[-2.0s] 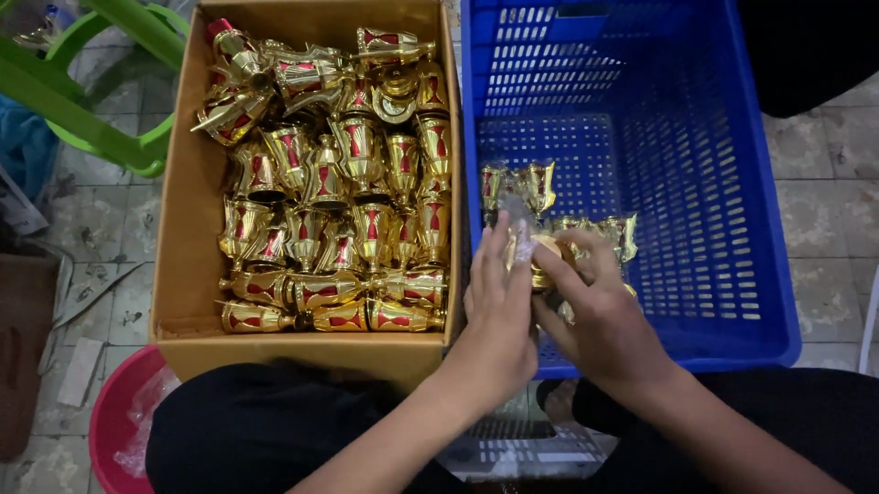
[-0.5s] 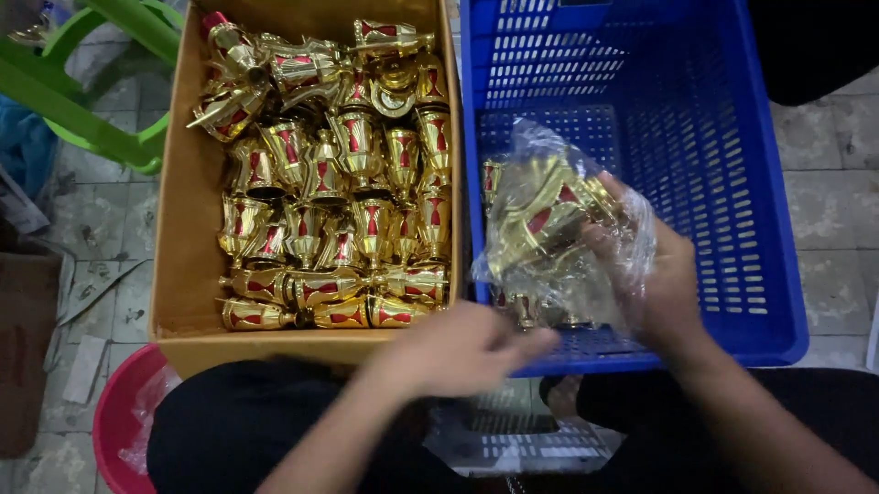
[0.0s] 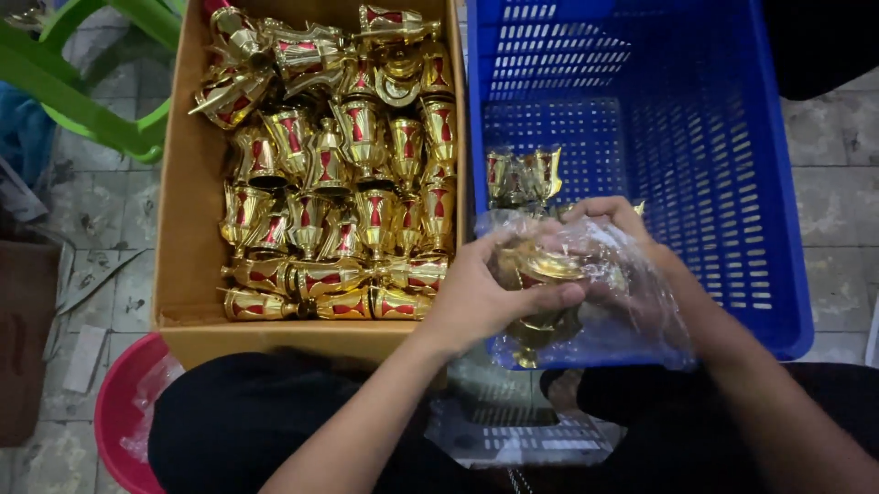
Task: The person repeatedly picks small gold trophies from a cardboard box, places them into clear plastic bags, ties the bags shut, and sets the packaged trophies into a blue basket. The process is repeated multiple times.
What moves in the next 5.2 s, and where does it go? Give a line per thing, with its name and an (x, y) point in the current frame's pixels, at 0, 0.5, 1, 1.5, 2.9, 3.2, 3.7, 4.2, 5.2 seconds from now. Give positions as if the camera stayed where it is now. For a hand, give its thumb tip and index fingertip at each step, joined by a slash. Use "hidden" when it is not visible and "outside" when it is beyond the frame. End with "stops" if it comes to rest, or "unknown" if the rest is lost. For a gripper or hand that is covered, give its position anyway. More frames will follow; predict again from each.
gold trophy with red panels: (541, 285) (545, 299) (497, 261) (517, 304) (546, 308) (540, 305) (549, 322) (538, 329) (523, 339)
clear plastic bag: (591, 285) (593, 293) (539, 241) (564, 282) (554, 254) (550, 255) (550, 291) (542, 302) (533, 312)
left hand: (572, 298)/(559, 241) (563, 269)/(569, 246) (493, 221)/(499, 201) (537, 261)/(534, 244) (543, 272)/(531, 240) (519, 229)/(519, 248) (551, 285)/(575, 283) (507, 248)/(521, 268) (557, 292)/(507, 294)
right hand: (574, 291)/(567, 232) (567, 291)/(557, 252) (646, 293)/(573, 265) (634, 242)/(621, 208) (614, 219)/(567, 208) (626, 209)/(575, 199) (594, 233)/(573, 243) (564, 257)/(546, 253) (543, 311)/(543, 295)

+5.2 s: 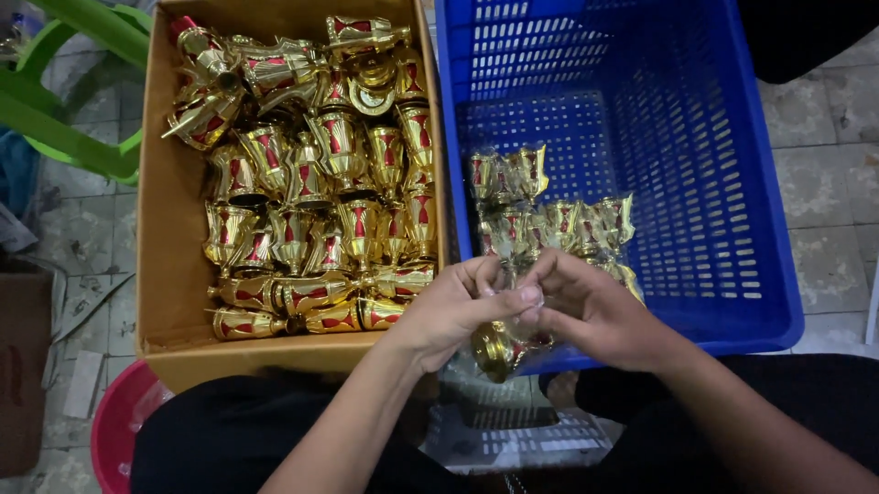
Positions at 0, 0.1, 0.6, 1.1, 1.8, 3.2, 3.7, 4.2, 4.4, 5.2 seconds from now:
gold trophy with red panels: (505, 346) (505, 344) (519, 303) (514, 306) (526, 304) (530, 315) (544, 322) (517, 326) (514, 328) (499, 319)
clear plastic bag: (514, 318) (513, 319) (520, 279) (514, 276) (536, 291) (525, 305) (553, 315) (521, 319) (518, 322) (496, 306)
left hand: (534, 297)/(486, 302) (534, 295)/(482, 301) (514, 277)/(493, 285) (508, 268)/(494, 277) (519, 276)/(500, 279) (486, 245)/(473, 258) (533, 292)/(507, 271) (487, 294)/(475, 279) (468, 306)/(482, 299) (491, 301)/(487, 296)
right hand: (525, 316)/(524, 300) (524, 306)/(524, 298) (521, 271)/(529, 240) (520, 265)/(507, 235) (525, 296)/(530, 272) (518, 358)/(532, 260) (567, 316)/(535, 260) (531, 326)/(513, 280) (520, 333)/(509, 284) (567, 324)/(495, 243)

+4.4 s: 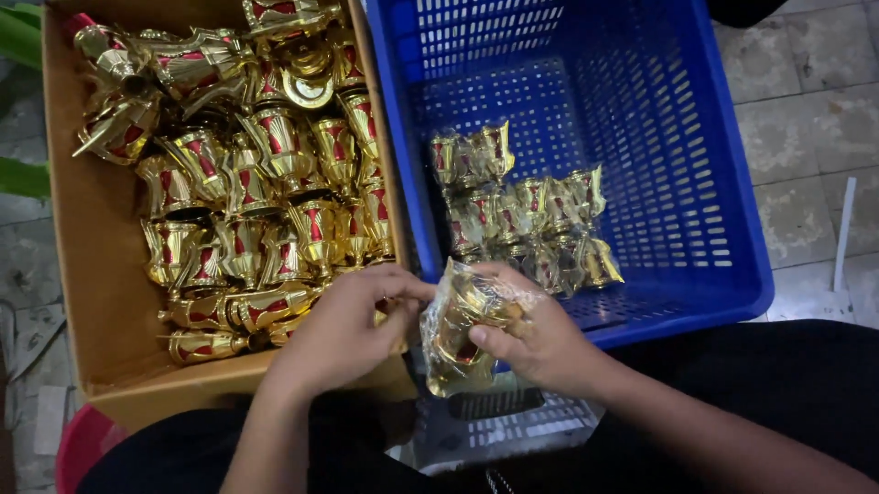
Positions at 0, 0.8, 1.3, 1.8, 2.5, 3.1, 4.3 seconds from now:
gold trophy with red panels: (470, 329) (442, 332) (487, 340) (554, 137) (507, 127) (506, 124) (497, 116)
clear plastic bag: (474, 322) (438, 318) (489, 333) (552, 135) (506, 125) (505, 122) (496, 114)
left hand: (419, 312)/(434, 302) (435, 312)/(431, 306) (471, 309)/(473, 304) (470, 257)/(460, 224) (464, 238)/(452, 224) (469, 245)/(461, 225) (471, 245)/(460, 224)
right hand: (476, 335)/(462, 281) (503, 343)/(434, 246) (487, 327)/(450, 293) (553, 131)/(543, 131) (508, 136)/(523, 96) (503, 131)/(521, 96) (472, 106)/(478, 98)

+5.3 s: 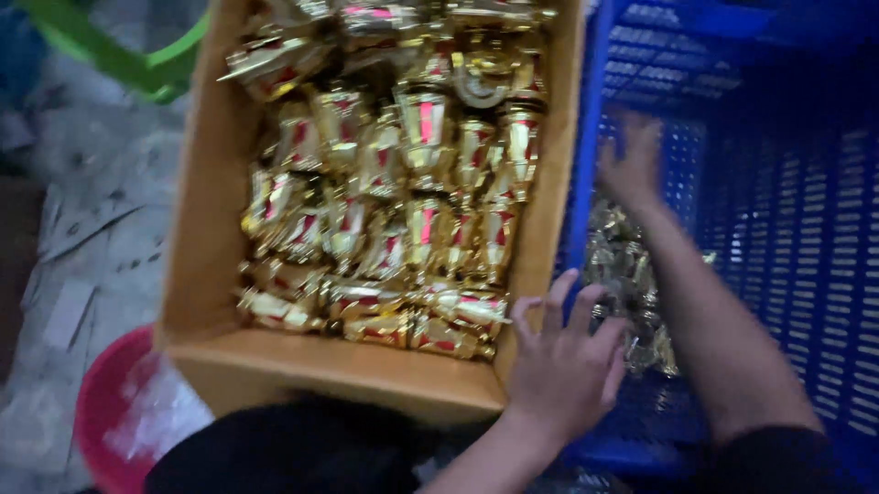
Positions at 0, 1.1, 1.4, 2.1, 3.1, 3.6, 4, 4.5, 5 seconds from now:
gold trophy with red panels: (285, 6) (285, 6) (285, 6) (285, 6) (285, 6) outside outside (621, 333) (611, 385)
left hand: (613, 349)/(612, 327) (688, 416)/(676, 331) (694, 421)/(690, 352) (693, 411)/(733, 388) (669, 394)/(706, 358) (487, 353)/(486, 323) unknown
right hand: (611, 147)/(614, 116) (360, 338)/(330, 296) (367, 335)/(329, 304) (481, 127)/(479, 94) (361, 70)/(358, 18) unknown

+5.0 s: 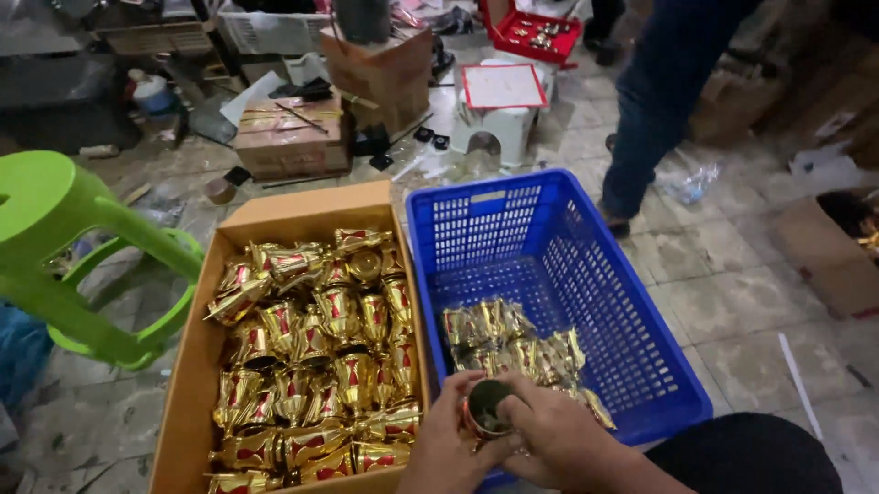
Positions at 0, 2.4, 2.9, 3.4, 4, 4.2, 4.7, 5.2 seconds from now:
gold trophy with red panels: (488, 412) hidden (446, 372) (440, 387) (421, 385) (434, 397) (502, 481) (526, 421)
round gold trophy lid: (375, 288) (375, 288) (375, 288) (375, 288) (522, 352) (482, 321) hidden hidden
right hand: (507, 453)/(506, 417) (610, 442)/(642, 443) (662, 448)/(665, 447) (644, 260)/(634, 254) (547, 369)/(548, 362) (517, 333)/(519, 312) (560, 415)/(526, 383) (535, 413)/(501, 390)

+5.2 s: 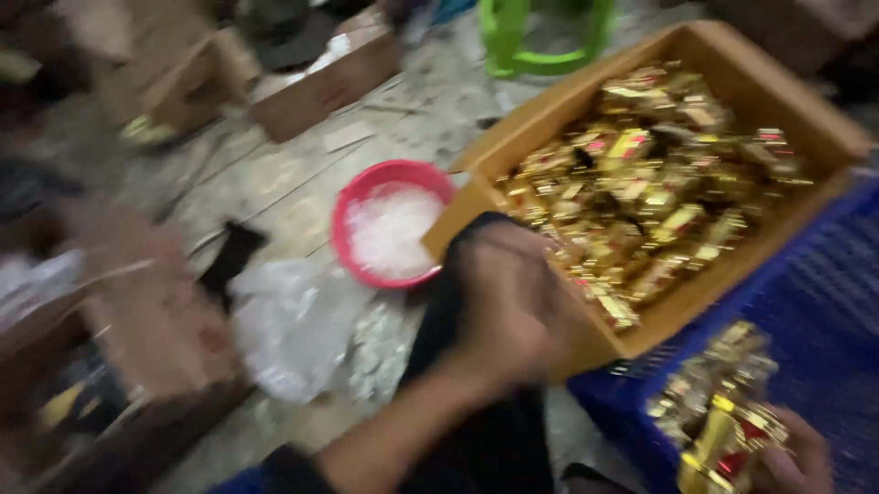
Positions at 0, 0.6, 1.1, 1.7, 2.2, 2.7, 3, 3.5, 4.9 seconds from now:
gold trophy with red panels: (728, 446) (776, 460) (814, 492) (805, 440) (846, 459) (788, 452) (773, 449) (845, 464) outside
round gold trophy lid: hidden (781, 419) (778, 422) (794, 407) (837, 432) (762, 442) (741, 441) (818, 457) outside
clear plastic bag: hidden hidden hidden (846, 370) (810, 343) (810, 388) (773, 392) (820, 381) (871, 421)
right hand: (751, 455)/(744, 407) (865, 438)/(813, 411) (839, 445)/(848, 370) (840, 409)/(811, 386) (868, 438)/(875, 420) (769, 439)/(814, 419) (742, 443)/(783, 422) (825, 448)/(868, 438) (823, 478)/outside

